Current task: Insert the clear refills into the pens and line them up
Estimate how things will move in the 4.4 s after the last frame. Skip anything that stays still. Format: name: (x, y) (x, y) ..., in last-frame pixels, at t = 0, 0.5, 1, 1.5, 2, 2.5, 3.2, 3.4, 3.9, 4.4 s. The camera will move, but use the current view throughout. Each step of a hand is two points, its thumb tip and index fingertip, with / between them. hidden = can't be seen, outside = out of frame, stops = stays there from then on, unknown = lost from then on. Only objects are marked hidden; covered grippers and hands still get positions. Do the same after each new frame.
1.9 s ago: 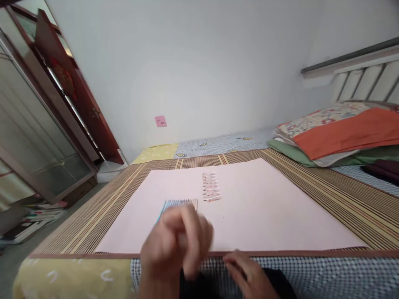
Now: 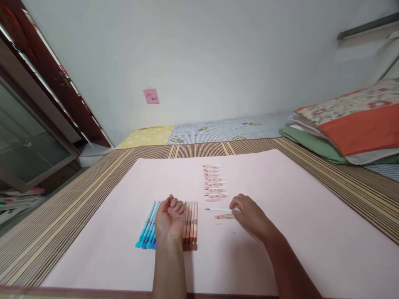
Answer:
translucent pen front barrel: hidden (215, 205) (215, 207) (212, 201) (212, 197) (215, 195) (222, 200) (223, 201) (227, 205) (198, 191)
left hand: (173, 198)/(170, 198) (177, 193)/(178, 194) (181, 193)/(182, 194) (201, 197)/(199, 194) (212, 200)/(206, 196) (216, 199)/(211, 197) (219, 198)/(217, 199) (219, 197)/(215, 198) (227, 201)/(222, 201) (197, 194)/(195, 193)
right hand: (237, 211)/(232, 212) (228, 203)/(221, 204) (223, 203)/(215, 205) (222, 203)/(217, 204) (220, 196)/(216, 192) (222, 192)/(222, 190) (239, 181)/(216, 179) (239, 182)/(217, 179) (240, 182)/(225, 183) (245, 182)/(240, 183)

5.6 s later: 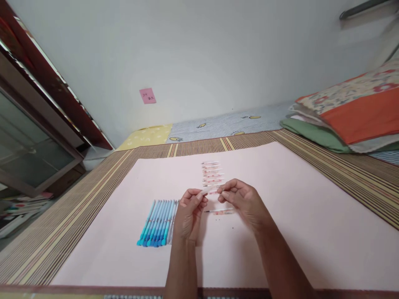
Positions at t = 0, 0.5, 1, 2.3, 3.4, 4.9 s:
translucent pen front barrel: (210, 191) (214, 192) (215, 192) (193, 192) (195, 192) (208, 195)
clear pen refill: (218, 210) (218, 210) (218, 210) (218, 211) (219, 205) (232, 182)
left hand: (203, 194)/(200, 193) (207, 195)/(205, 195) (207, 195)/(205, 195) (198, 194)/(196, 193) (200, 194)/(198, 194) (209, 197)/(208, 194)
right hand: (222, 192)/(224, 190) (224, 187)/(222, 189) (226, 187)/(222, 189) (234, 206)/(231, 212) (236, 205)/(232, 207) (245, 174)/(245, 175)

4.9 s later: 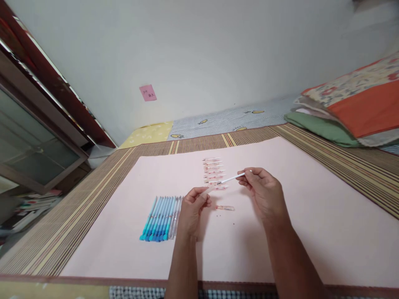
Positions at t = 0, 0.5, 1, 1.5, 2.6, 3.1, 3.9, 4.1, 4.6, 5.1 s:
peach patterned pen body: (224, 208) (224, 208) (224, 208) (224, 208) (224, 208) (224, 208) (224, 208) (224, 208) (227, 185) (229, 180)
translucent pen front barrel: (208, 191) (209, 191) (210, 191) (215, 197) (222, 205) (225, 211) (205, 200) (188, 198) (199, 201) (216, 205)
clear pen refill: (232, 179) (232, 180) (233, 180) (235, 181) (226, 191) (225, 197) (203, 189) (184, 188) (197, 188) (217, 193)
left hand: (209, 193)/(208, 190) (211, 194)/(209, 191) (211, 194)/(210, 191) (218, 197)/(218, 197) (226, 201)/(234, 206) (227, 201)/(235, 209) (206, 190)/(211, 201) (191, 187)/(194, 195) (202, 190)/(206, 199) (220, 197)/(225, 209)
right hand: (245, 170)/(245, 171) (243, 171)/(244, 172) (243, 171)/(242, 171) (245, 170)/(242, 169) (226, 177)/(227, 182) (220, 182)/(223, 189) (217, 186)/(213, 185) (227, 200)/(226, 198) (223, 186)/(225, 186) (226, 178)/(226, 180)

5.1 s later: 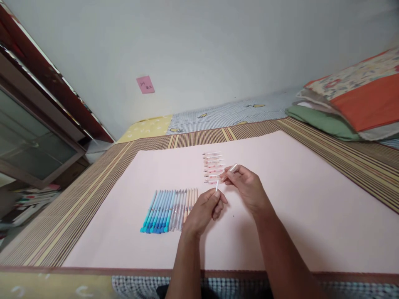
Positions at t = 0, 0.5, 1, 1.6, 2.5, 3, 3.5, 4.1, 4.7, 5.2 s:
peach patterned pen body: (229, 173) (224, 177) (220, 181) (215, 178) (227, 173) (228, 169) (225, 171) (228, 169) (231, 170) (233, 171)
translucent pen front barrel: (216, 198) (219, 197) (217, 200) (215, 198) (220, 192) (222, 189) (217, 190) (217, 186) stops
left hand: (220, 190)/(225, 202) (224, 192)/(227, 200) (212, 185)/(226, 197) (221, 197)/(220, 191) (222, 193)/(225, 200) (228, 190)/(226, 193) (221, 191)/(218, 195) (221, 188)/(220, 190) (219, 187)/(219, 194) (216, 189)/(220, 188)
right hand: (227, 171)/(226, 173) (221, 176)/(220, 178) (216, 182)/(220, 191) (213, 190)/(216, 196) (224, 181)/(218, 184) (221, 177)/(223, 183) (218, 177)/(223, 183) (219, 174)/(222, 181) (222, 174)/(218, 177) (225, 171)/(220, 176)

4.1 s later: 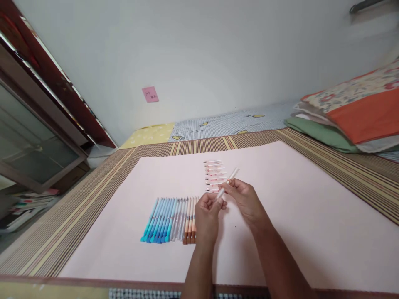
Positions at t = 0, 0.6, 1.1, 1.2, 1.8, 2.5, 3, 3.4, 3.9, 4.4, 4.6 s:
peach patterned pen body: (231, 179) (233, 179) (235, 180) (232, 179) (233, 180) (231, 188) (234, 191) (233, 191) (213, 204) (217, 228) (211, 230)
translucent pen front barrel: (219, 195) (221, 194) (220, 194) (218, 193) (218, 194) (210, 192) (211, 193) (209, 192) (199, 193) (206, 208) (205, 207)
left hand: (224, 197)/(223, 199) (222, 196)/(222, 203) (219, 198)/(223, 196) (219, 196)/(221, 199) (220, 196)/(221, 195) (209, 192)/(208, 195) (211, 193)/(211, 195) (208, 191)/(209, 194) (205, 193)/(201, 199) (161, 194)/(163, 194) (168, 194)/(168, 193)
right hand: (222, 183)/(224, 189) (225, 183)/(220, 185) (227, 180)/(222, 185) (230, 179)/(222, 182) (224, 180)/(226, 189) (242, 172)/(228, 177) (246, 175)/(230, 175) (256, 174)/(227, 176) (210, 201)/(214, 206) (210, 217)/(213, 218) (207, 218)/(211, 219)

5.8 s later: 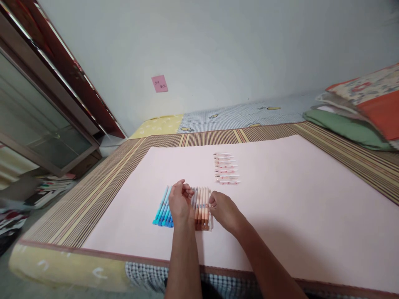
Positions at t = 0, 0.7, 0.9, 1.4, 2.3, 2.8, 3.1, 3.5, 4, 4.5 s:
translucent pen front barrel: hidden hidden hidden hidden hidden (225, 184) (225, 184) (226, 184) (223, 177) (205, 176)
left hand: (184, 181)/(183, 181) (185, 180)/(184, 181) (185, 180)/(184, 181) (191, 180)/(190, 180) (197, 179)/(197, 180) (195, 176)/(194, 177) (187, 170)/(187, 172) (200, 176)/(199, 179) (221, 182)/(215, 179) (205, 180)/(205, 181)
right hand: (214, 208)/(211, 206) (214, 231)/(215, 217) (215, 234)/(215, 219) (224, 203)/(223, 205) (241, 188)/(228, 181) (243, 186)/(238, 190) (232, 184)/(230, 191) (237, 188)/(231, 190) (232, 181)/(228, 181) (238, 180)/(233, 179)

